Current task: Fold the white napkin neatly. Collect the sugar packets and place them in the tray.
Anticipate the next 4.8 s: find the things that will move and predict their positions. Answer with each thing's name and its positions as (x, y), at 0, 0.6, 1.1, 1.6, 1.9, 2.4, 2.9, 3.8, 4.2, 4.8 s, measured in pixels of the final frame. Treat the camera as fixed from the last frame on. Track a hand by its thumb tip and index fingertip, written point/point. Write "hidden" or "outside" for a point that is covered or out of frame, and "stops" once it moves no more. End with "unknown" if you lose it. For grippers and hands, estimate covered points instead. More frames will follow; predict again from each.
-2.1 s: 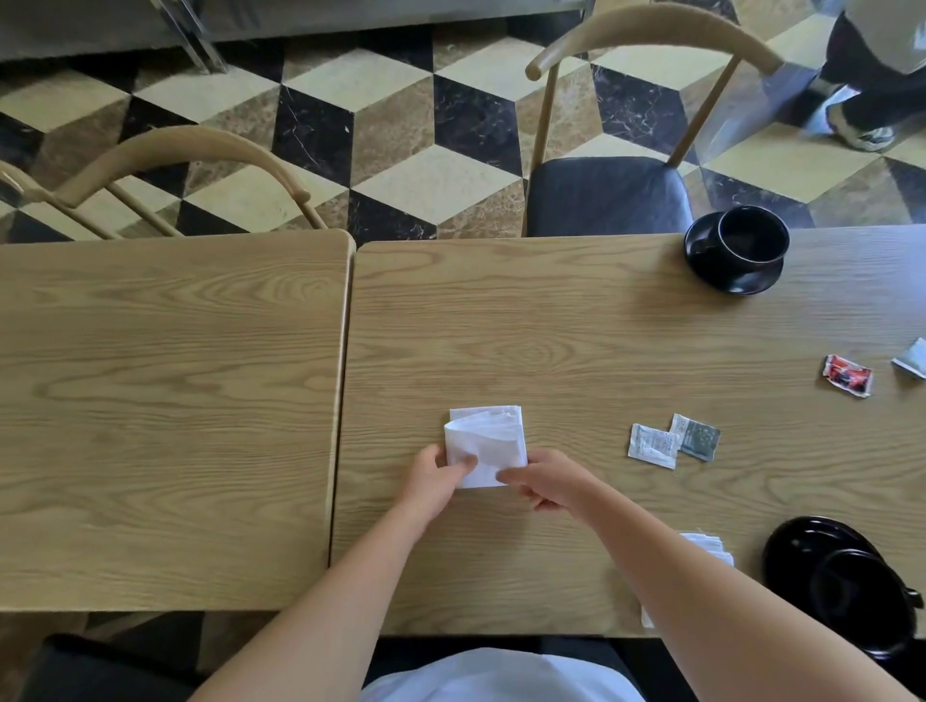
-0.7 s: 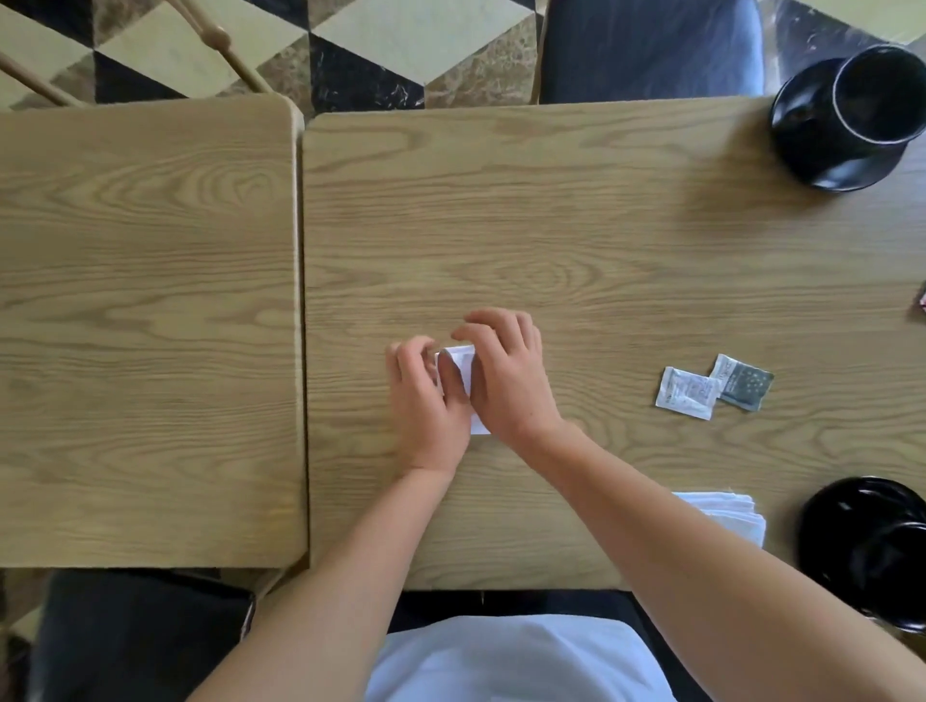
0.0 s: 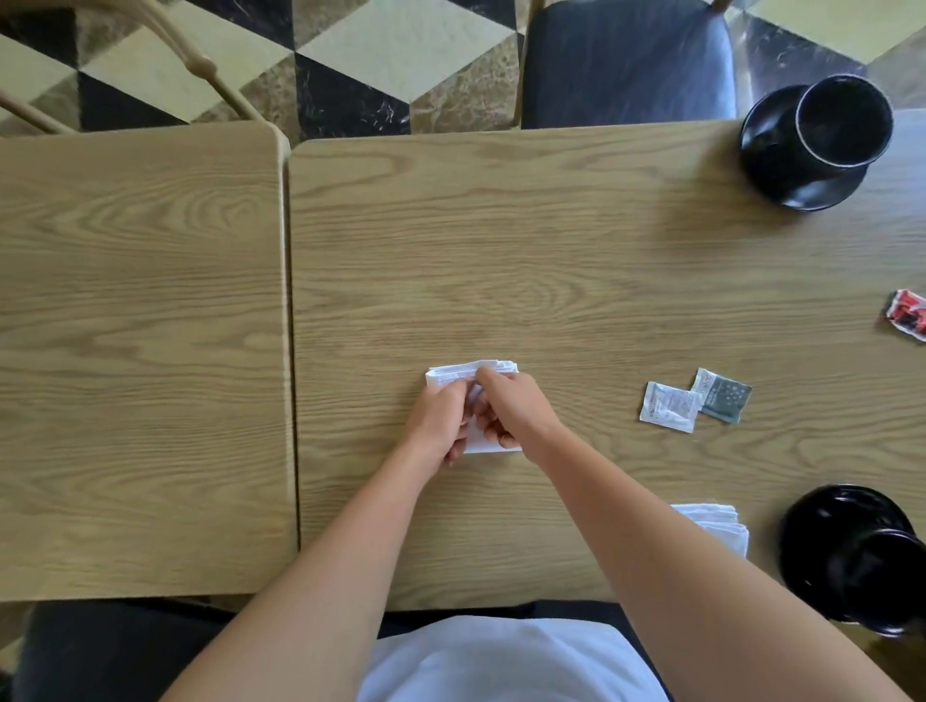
white cloth napkin: (473, 405) (473, 406) (508, 464) (752, 419) (907, 318) outside outside outside stops
white sugar packet: (670, 407) (670, 407) (670, 407) (670, 407) (670, 407) (670, 407) (670, 407) (670, 407) (672, 407) (739, 467)
gray-green sugar packet: (722, 395) (722, 395) (722, 395) (722, 395) (722, 395) (722, 395) (722, 395) (722, 395) (712, 388) (766, 468)
left hand: (466, 390)/(471, 418) (444, 394)/(443, 414) (489, 468)/(494, 452) (703, 397)/(710, 395) (853, 303)/(854, 297) (910, 194)/outside outside (704, 367)/(718, 362) (671, 418)/(670, 385) (761, 448)/(795, 464)
right hand: (482, 385)/(474, 411) (503, 398)/(499, 414) (538, 467)/(534, 468) (795, 446)/(778, 430) outside outside outside (784, 353)/(782, 339) (717, 405)/(724, 385) (792, 460)/(785, 458)

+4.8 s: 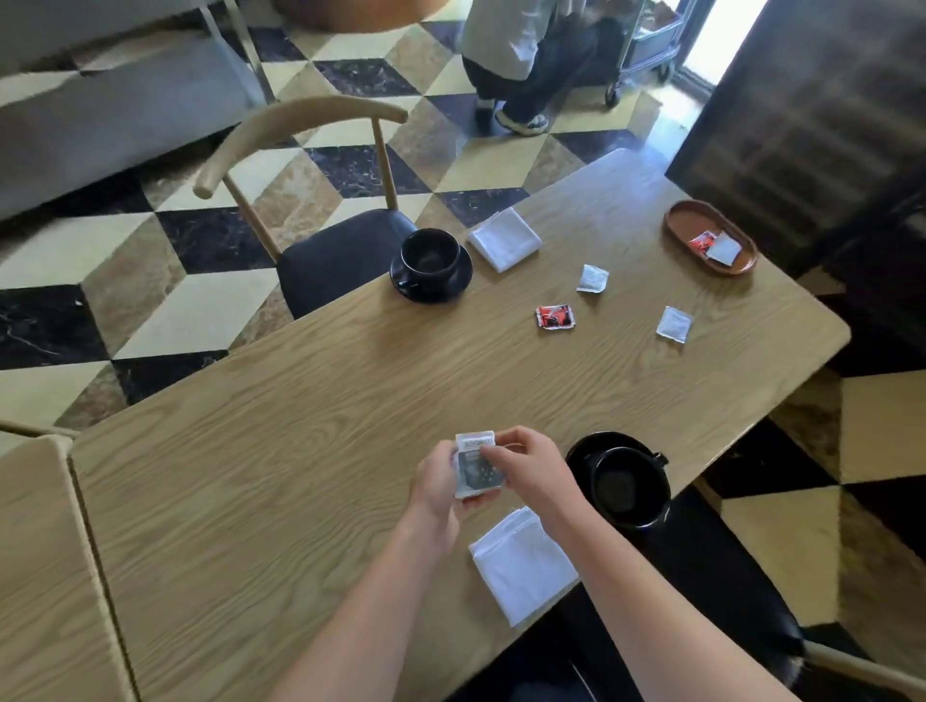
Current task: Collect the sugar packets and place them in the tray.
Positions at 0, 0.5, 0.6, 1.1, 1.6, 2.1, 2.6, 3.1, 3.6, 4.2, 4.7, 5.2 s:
gray-green sugar packet: (477, 462) (532, 428) (546, 407) (555, 311) (568, 304) (559, 305) hidden hidden hidden hidden hidden hidden
red and black packet: (556, 317) (556, 317) (556, 317) (556, 317) (566, 328) (580, 302) (562, 288) (586, 265) (585, 329) (602, 529) outside outside
white sugar packet: (592, 279) (592, 279) (592, 279) (592, 279) (592, 279) (592, 279) (592, 279) (596, 279) (606, 328) (602, 488) hidden hidden
white sugar packet: (674, 324) (674, 324) (674, 324) (674, 324) (674, 324) (674, 324) (674, 324) (673, 325) (641, 335) (650, 529) outside outside
left hand: (466, 451)/(492, 448) (544, 416)/(537, 408) (557, 398)/(550, 389) (567, 325)/(558, 319) (566, 316)/(561, 315) (584, 269)/(592, 300) (581, 289)/(576, 289) (599, 283)/(590, 279) (620, 332)/(615, 334) (612, 458)/(676, 521) outside outside
right hand: (483, 447)/(486, 448) (575, 423)/(573, 418) (587, 404)/(583, 401) (628, 351)/(629, 354) (596, 328)/(598, 330) (582, 297)/(590, 297) (615, 300)/(619, 298) (662, 324)/(687, 334) (639, 335)/(630, 335) (650, 547)/(637, 521) outside outside

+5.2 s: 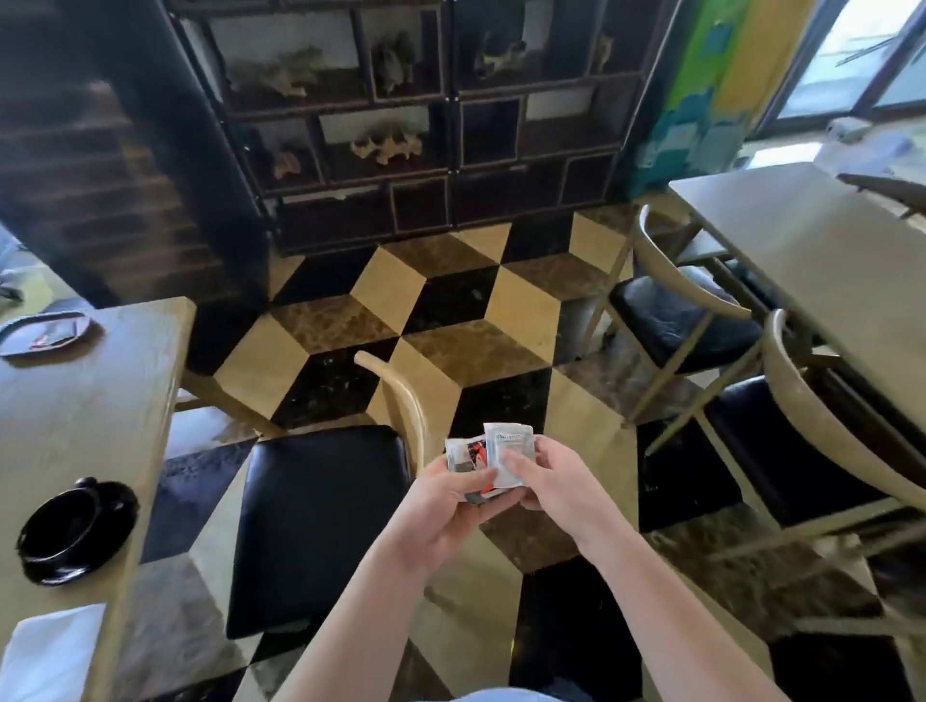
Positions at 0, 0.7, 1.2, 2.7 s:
red and black packet: (477, 456) (563, 315) (445, 212) (138, 257)
white sugar packet: (509, 452) (591, 299) (461, 187) (128, 219)
left hand: (502, 473)/(502, 450) (564, 313)/(564, 315) (450, 213)/(450, 220) (145, 252)/(141, 263)
right hand: (502, 442)/(497, 439) (579, 309)/(578, 310) (456, 200)/(461, 198) (140, 243)/(132, 247)

